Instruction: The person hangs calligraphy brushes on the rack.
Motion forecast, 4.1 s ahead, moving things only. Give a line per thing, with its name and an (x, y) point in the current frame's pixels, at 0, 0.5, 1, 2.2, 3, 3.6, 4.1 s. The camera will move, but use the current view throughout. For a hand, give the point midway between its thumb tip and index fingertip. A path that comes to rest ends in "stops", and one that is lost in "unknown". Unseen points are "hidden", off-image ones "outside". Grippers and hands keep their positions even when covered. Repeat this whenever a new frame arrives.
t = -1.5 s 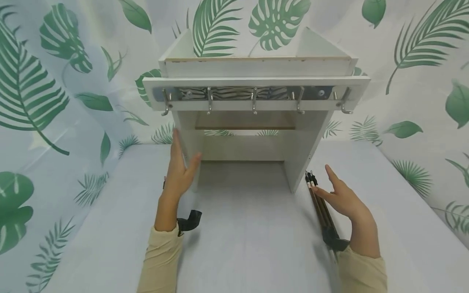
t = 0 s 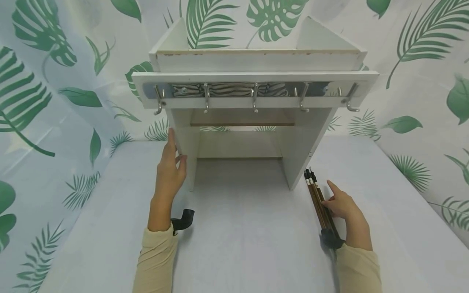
dark brown calligraphy brush with blue-grey cap: (325, 203) (324, 204) (325, 205) (347, 186) (347, 185) (341, 182) (341, 181)
right hand: (333, 192) (331, 195) (330, 195) (355, 166) (362, 167) (353, 166) (353, 164)

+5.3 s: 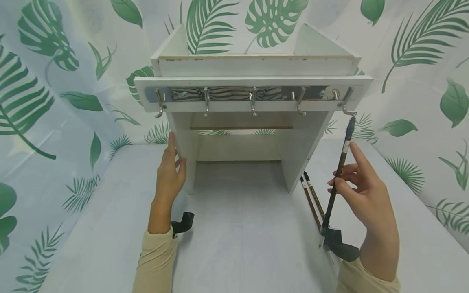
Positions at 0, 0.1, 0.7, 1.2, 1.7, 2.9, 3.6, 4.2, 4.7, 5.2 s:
dark brown calligraphy brush with blue-grey cap: (337, 179) (337, 179) (333, 180) (328, 177) (327, 173) (319, 157) stops
golden-brown calligraphy brush with black ends: (320, 208) (320, 208) (320, 208) (320, 208) (320, 208) (320, 208) (320, 208) (318, 207) (323, 197) (334, 179)
right hand: (350, 162) (350, 162) (346, 161) (340, 160) (337, 158) (320, 162) (322, 187) (323, 194) (329, 187) (345, 166)

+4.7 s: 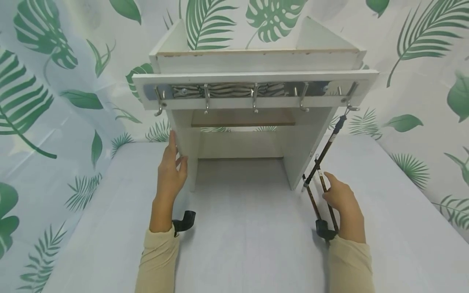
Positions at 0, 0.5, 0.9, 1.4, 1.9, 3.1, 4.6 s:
golden-brown calligraphy brush with black ends: (327, 195) (338, 177) (355, 163) (353, 163) (347, 163) (324, 169) (312, 171)
right hand: (333, 184) (349, 163) (368, 153) (366, 154) (359, 157) (335, 159) (321, 164)

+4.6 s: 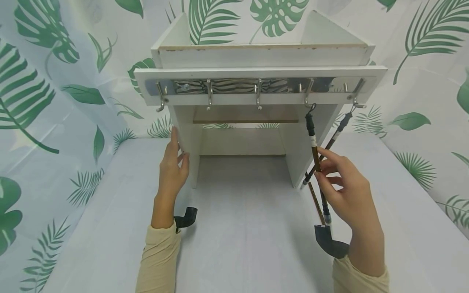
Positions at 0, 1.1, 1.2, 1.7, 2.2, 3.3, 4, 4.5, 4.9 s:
golden-brown calligraphy brush with black ends: (318, 170) (312, 168) (311, 168) (311, 168) (309, 168) (315, 167) (314, 168) stops

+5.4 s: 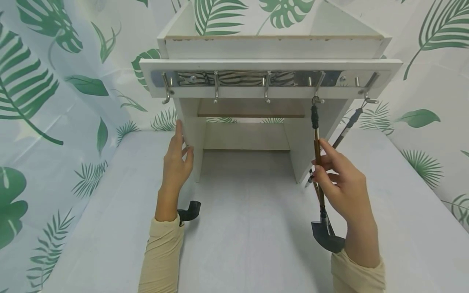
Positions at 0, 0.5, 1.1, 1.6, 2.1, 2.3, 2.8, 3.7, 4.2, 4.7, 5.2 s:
golden-brown calligraphy brush with black ends: (318, 163) (318, 164) (309, 157) (305, 152) (305, 149) (300, 147) stops
reddish-brown calligraphy brush with black cap: (325, 212) (325, 212) (325, 212) (325, 212) (325, 212) (325, 212) (325, 212) (325, 212) (332, 207) (330, 198) (338, 181)
right hand: (325, 156) (322, 156) (314, 151) (311, 148) (310, 152) (313, 155) (325, 169) (322, 181) (323, 188) (326, 178) (338, 160)

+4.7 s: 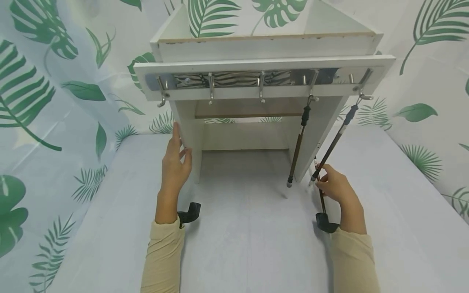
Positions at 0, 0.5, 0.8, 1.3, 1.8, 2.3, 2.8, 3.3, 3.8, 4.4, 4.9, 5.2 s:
reddish-brown calligraphy brush with black cap: (322, 195) (328, 179) (335, 172) (351, 160) (351, 155) (316, 158) (302, 162) (287, 163) (280, 166) stops
right hand: (325, 175) (336, 157) (350, 148) (369, 143) (366, 143) (329, 150) (314, 153) (297, 154) (290, 159) (287, 158) stops

